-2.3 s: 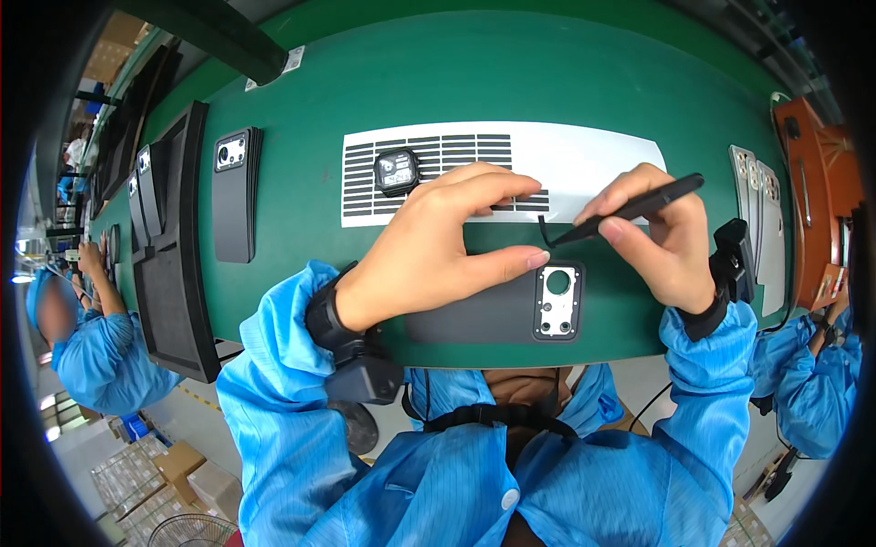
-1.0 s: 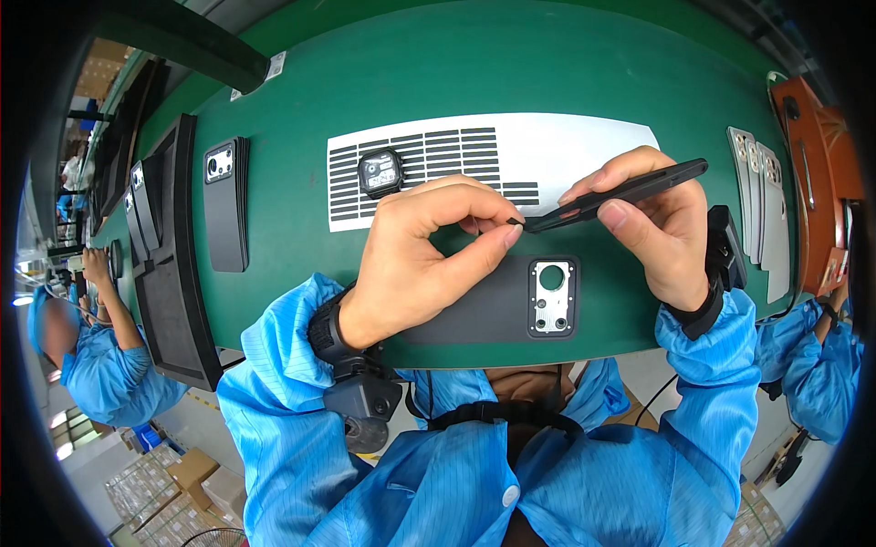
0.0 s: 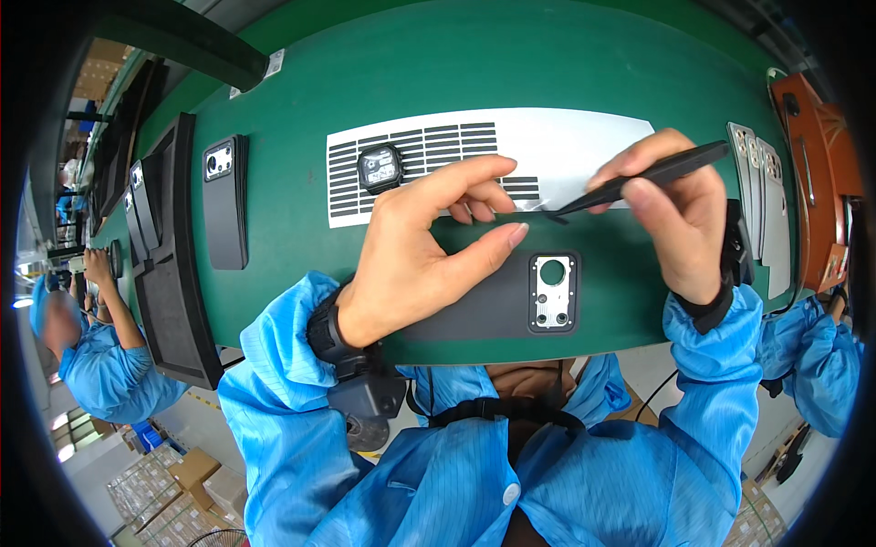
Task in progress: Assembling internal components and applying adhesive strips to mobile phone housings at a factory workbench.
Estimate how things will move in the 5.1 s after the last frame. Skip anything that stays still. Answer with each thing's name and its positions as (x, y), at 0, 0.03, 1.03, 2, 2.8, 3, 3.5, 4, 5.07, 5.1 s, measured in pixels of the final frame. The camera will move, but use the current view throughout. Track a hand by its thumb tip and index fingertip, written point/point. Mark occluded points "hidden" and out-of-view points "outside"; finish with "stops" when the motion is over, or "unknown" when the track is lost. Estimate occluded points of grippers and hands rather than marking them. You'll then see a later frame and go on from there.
black tweezers: (643, 178) (654, 178) (602, 198) (604, 196) (604, 199) (609, 211) (584, 318) (580, 313) (581, 321) (581, 321)
black adhesive strip: (554, 216) (562, 215) (553, 257) stops
left hand: (508, 236)/(509, 193) (511, 253)/(514, 200) (507, 344)/(541, 280) (506, 343)/(541, 280) (504, 339)/(550, 268) (505, 340)/(551, 268) (513, 343)/(543, 276) stops
right hand: (626, 190)/(616, 165) (640, 190)/(628, 166) (578, 217)/(575, 212) (579, 215)/(574, 210) (580, 218)/(576, 210) (583, 235)/(583, 221) (586, 316)/(570, 266) (570, 328)/(561, 263) (562, 331)/(569, 259) (561, 331)/(569, 258)

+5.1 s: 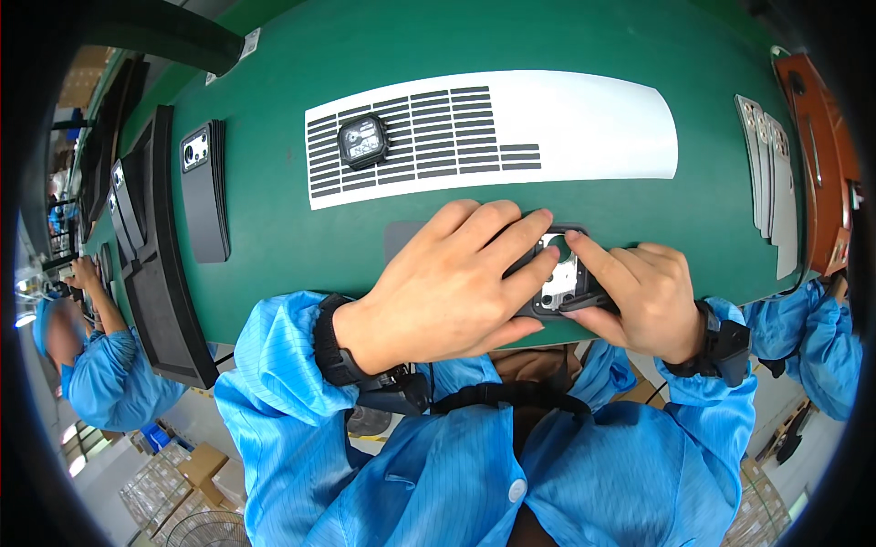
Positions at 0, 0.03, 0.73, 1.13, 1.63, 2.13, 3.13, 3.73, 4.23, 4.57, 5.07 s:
black tweezers: (589, 301) (589, 301) (632, 273) (655, 251) (633, 240) (695, 247) (575, 89) (644, 191) (627, 187) stops
dark gray phone back housing: (520, 268) (520, 268) (520, 268) (194, 179) (203, 172) (203, 191) stops
black adhesive strip: (520, 148) (520, 148) (520, 148) (520, 148) (520, 148) (520, 148) (522, 149) (570, 243) (558, 235) stops
left hand: (515, 325)/(547, 257) (515, 325)/(547, 257) (516, 325)/(547, 257) (207, 156)/(170, 145) (222, 145)/(176, 136) (519, 327)/(538, 235) (527, 284)/(521, 186) (523, 328)/(541, 261) stops
right hand: (568, 312)/(575, 234) (568, 312)/(574, 233) (593, 286)/(598, 239) (621, 263)/(624, 230) (606, 249)/(610, 222) (664, 233)/(661, 221) (556, 114)/(543, 99) (624, 204)/(610, 194) (600, 205)/(593, 193) stops

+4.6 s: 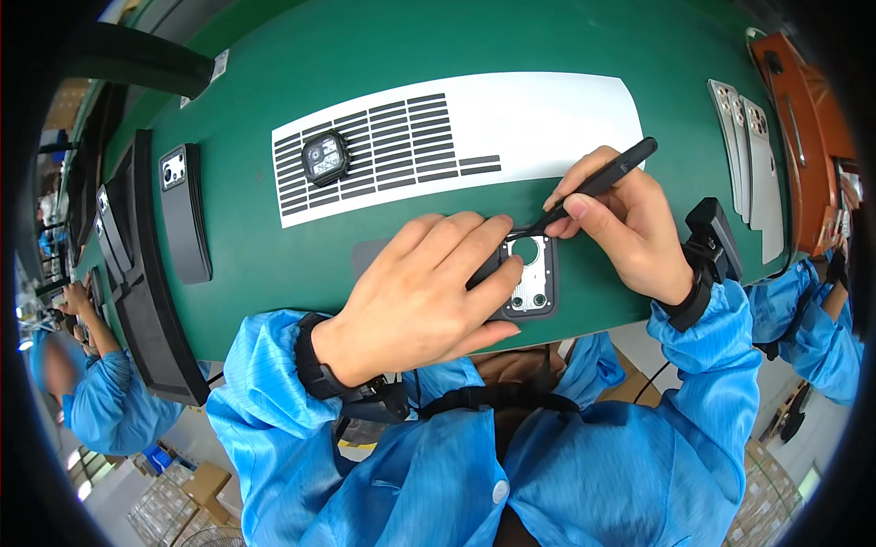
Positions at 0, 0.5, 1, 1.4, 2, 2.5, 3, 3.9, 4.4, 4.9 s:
black tweezers: (594, 185) (599, 188) (599, 185) (600, 185) (601, 186) (601, 187) (600, 187) (596, 197) (588, 307) (558, 299)

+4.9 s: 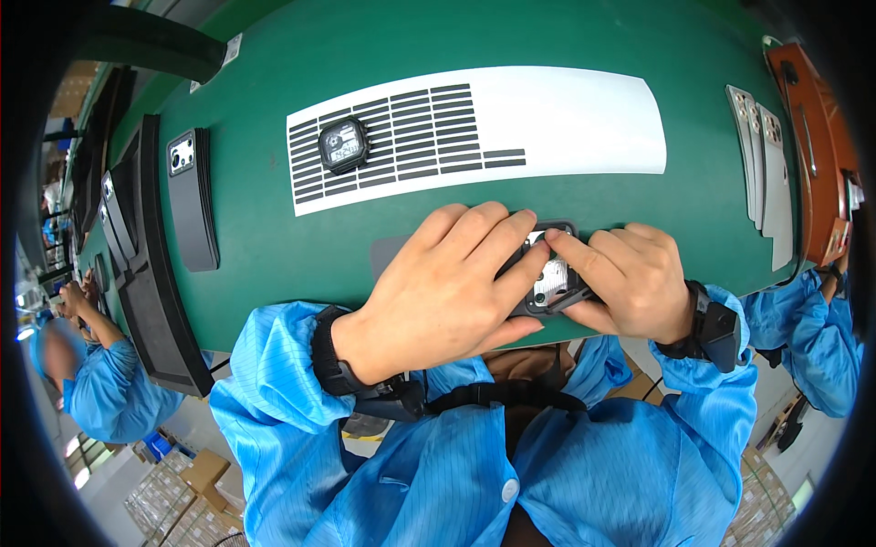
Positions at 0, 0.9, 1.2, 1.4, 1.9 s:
black tweezers: (575, 297) (586, 294) (582, 304) (582, 302) (598, 288)

